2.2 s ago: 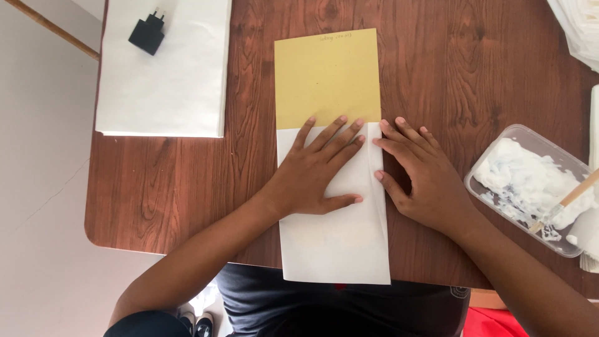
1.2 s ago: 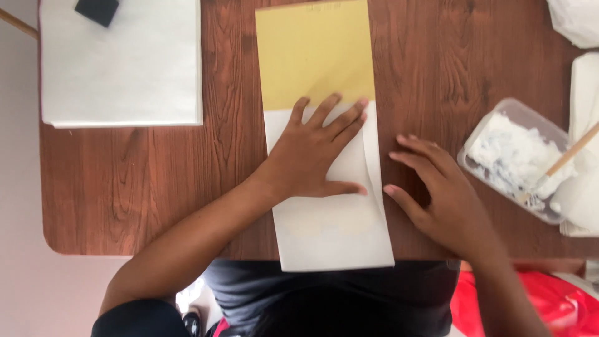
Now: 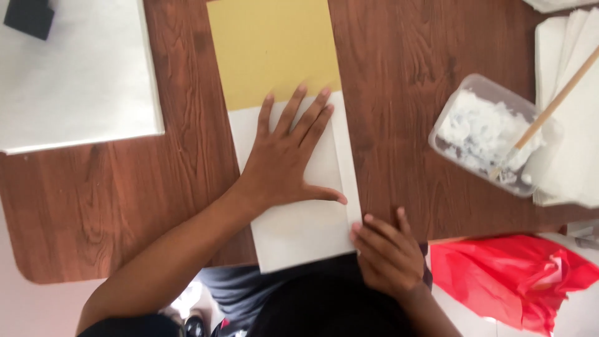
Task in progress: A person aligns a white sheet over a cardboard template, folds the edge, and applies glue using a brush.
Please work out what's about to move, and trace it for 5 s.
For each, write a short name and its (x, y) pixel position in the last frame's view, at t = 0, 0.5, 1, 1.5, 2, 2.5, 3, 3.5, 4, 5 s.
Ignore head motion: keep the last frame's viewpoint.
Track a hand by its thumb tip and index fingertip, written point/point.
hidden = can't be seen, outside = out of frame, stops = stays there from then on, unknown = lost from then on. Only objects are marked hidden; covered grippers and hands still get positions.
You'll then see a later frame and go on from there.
left hand: (350, 206)/(330, 104) (345, 148)/(325, 121) (333, 145)/(326, 120) (338, 160)/(324, 120) (336, 160)/(325, 122) (333, 157)/(324, 124) (333, 153)/(323, 102) (322, 174)/(317, 106) (284, 246)/(295, 180) (334, 234)/(339, 212)
right hand: (363, 248)/(352, 236) (368, 252)/(350, 248) (346, 208)/(336, 183) (352, 290)/(334, 242) (363, 317)/(340, 270) (336, 144)/(332, 103) (336, 147)/(325, 115) (336, 149)/(327, 119) (338, 152)/(331, 124) (339, 158)/(333, 125)

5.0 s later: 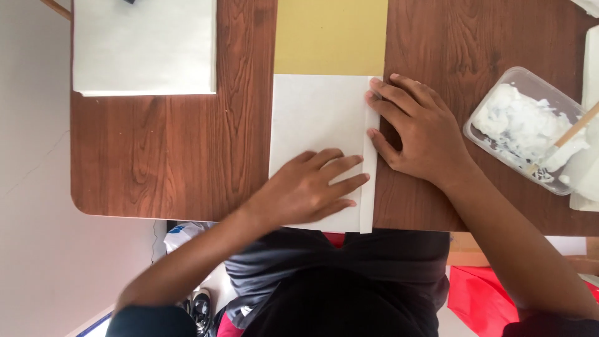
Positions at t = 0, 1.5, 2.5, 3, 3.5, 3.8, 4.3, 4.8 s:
wooden glue brush: (570, 134) (570, 134) outside outside outside outside outside (570, 182)
clear plastic glue tub: (530, 131) (530, 131) (530, 131) (552, 130) (535, 143) (530, 144) (536, 132) (480, 138)
left hand: (355, 200)/(364, 177) (345, 142)/(349, 102) (346, 143)/(356, 97) (353, 143)/(364, 101) (353, 146)/(363, 103) (357, 144)/(364, 103) (358, 142)/(364, 101) (360, 138)/(364, 95)
right hand: (370, 128)/(369, 96) (381, 126)/(397, 129) outside outside outside outside outside (560, 188)/(549, 187)

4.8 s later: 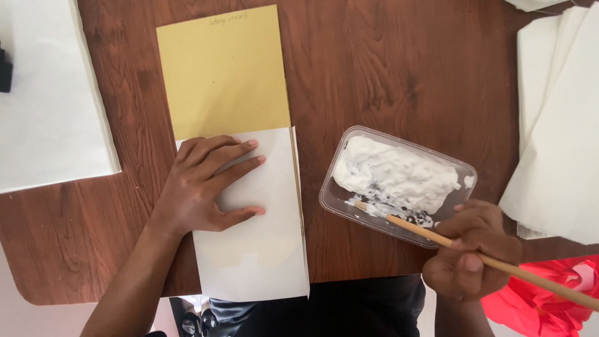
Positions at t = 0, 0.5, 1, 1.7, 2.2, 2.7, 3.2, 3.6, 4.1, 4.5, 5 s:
wooden glue brush: (477, 255) (485, 242) (486, 234) (519, 303) (341, 306) (395, 280) (308, 319) (291, 287) (286, 292) (293, 295) (303, 299)
clear plastic glue tub: (398, 186) (407, 198) (407, 198) (407, 196) (428, 170) stops
left hand: (269, 205)/(262, 160) (268, 204)/(262, 159) (270, 202)/(264, 159) (261, 209)/(251, 170) (253, 203)/(253, 165) (255, 205)/(255, 165) (257, 206)/(256, 163) (257, 206)/(253, 162) (257, 206)/(254, 162) (257, 207)/(253, 163) (261, 223)/(253, 162)
right hand: (474, 252)/(469, 243) (511, 254)/(501, 239) (523, 238)/(565, 226) (580, 310)/(591, 296) (389, 279)/(365, 268) (422, 247)/(410, 223) (317, 243)/(325, 229) (307, 228)/(317, 216) (305, 223)/(311, 215) (308, 228)/(317, 218) (316, 236)/(325, 231)

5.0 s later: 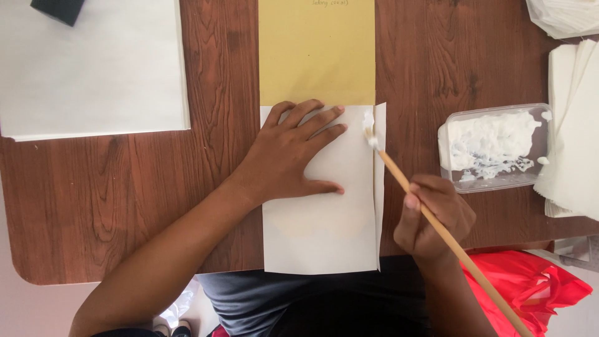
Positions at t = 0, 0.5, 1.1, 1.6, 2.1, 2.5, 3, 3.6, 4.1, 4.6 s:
wooden glue brush: (443, 232) (453, 243) (477, 230) (459, 200) (450, 190) (451, 203) (450, 210) (458, 222) (455, 189) (464, 207)
left hand: (341, 191)/(343, 130) (344, 206)/(344, 134) (346, 209)/(344, 129) (347, 208)/(344, 128) (344, 215)/(344, 127) (343, 223)/(346, 124) stops
right hand: (413, 195)/(416, 193) (415, 203)/(414, 201) (435, 195)/(434, 210) (429, 172)/(428, 167) (416, 165)/(425, 158) (423, 184)/(425, 185) (424, 190)/(422, 197) (443, 201)/(441, 225) (437, 171)/(435, 177) (437, 189)/(432, 199)

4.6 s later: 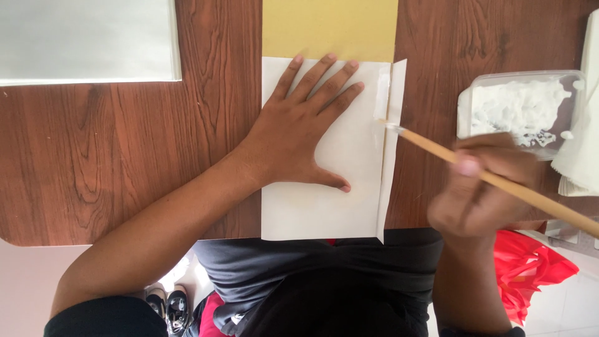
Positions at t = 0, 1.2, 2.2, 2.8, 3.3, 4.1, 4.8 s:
wooden glue brush: (491, 178) (582, 164) (592, 174) (590, 147) (597, 152) outside outside
clear plastic glue tub: (521, 117) (527, 116) (513, 117) (499, 107) (508, 108) (501, 127) (489, 131)
left hand: (351, 194)/(361, 85) (353, 196)/(366, 84) (354, 195)/(366, 84) (353, 195)/(367, 83) (352, 195)/(365, 84) (357, 190)/(376, 79) (357, 191)/(376, 80)
right hand: (465, 156)/(452, 170) outside outside outside outside outside outside

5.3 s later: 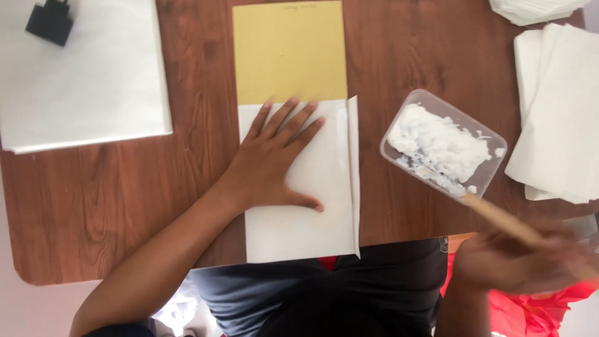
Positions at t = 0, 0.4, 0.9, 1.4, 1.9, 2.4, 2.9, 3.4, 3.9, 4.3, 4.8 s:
wooden glue brush: (524, 234) (407, 265) (412, 266) (417, 269) (420, 291) (432, 300) (432, 288) (425, 263) (447, 257) (446, 234) (428, 288)
left hand: (324, 213)/(323, 118) (325, 213)/(321, 118) (327, 213)/(324, 118) (328, 212)/(324, 116) (328, 217)/(326, 115) (330, 218)/(328, 116) (330, 214)/(334, 145) (337, 226)/(334, 144) (338, 222)/(328, 139) (337, 216)/(323, 134) (337, 222)/(324, 135)
right hand: (537, 221)/(569, 253) (401, 264)/(403, 253) (401, 264)/(399, 246) (394, 251)/(391, 240) (407, 280)/(402, 267) (429, 295)/(423, 281) (425, 283)/(420, 271) (394, 239)/(394, 229) (408, 237)/(405, 230) (401, 214)/(403, 210) (408, 272)/(404, 263)

